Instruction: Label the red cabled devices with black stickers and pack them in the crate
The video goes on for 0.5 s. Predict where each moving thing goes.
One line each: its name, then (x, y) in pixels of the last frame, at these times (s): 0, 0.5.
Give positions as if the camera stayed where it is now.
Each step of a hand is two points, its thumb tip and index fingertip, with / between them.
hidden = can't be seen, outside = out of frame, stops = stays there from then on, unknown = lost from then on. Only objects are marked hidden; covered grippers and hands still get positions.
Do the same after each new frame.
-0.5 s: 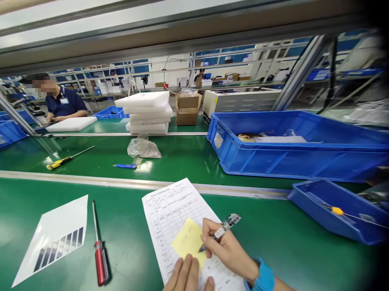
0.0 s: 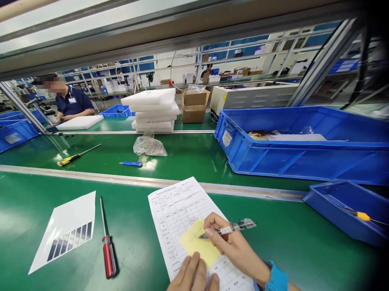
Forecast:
left hand: (217, 284)/(213, 274) outside/(214, 276)
right hand: (205, 227)/(208, 236) (206, 236)/(215, 240)

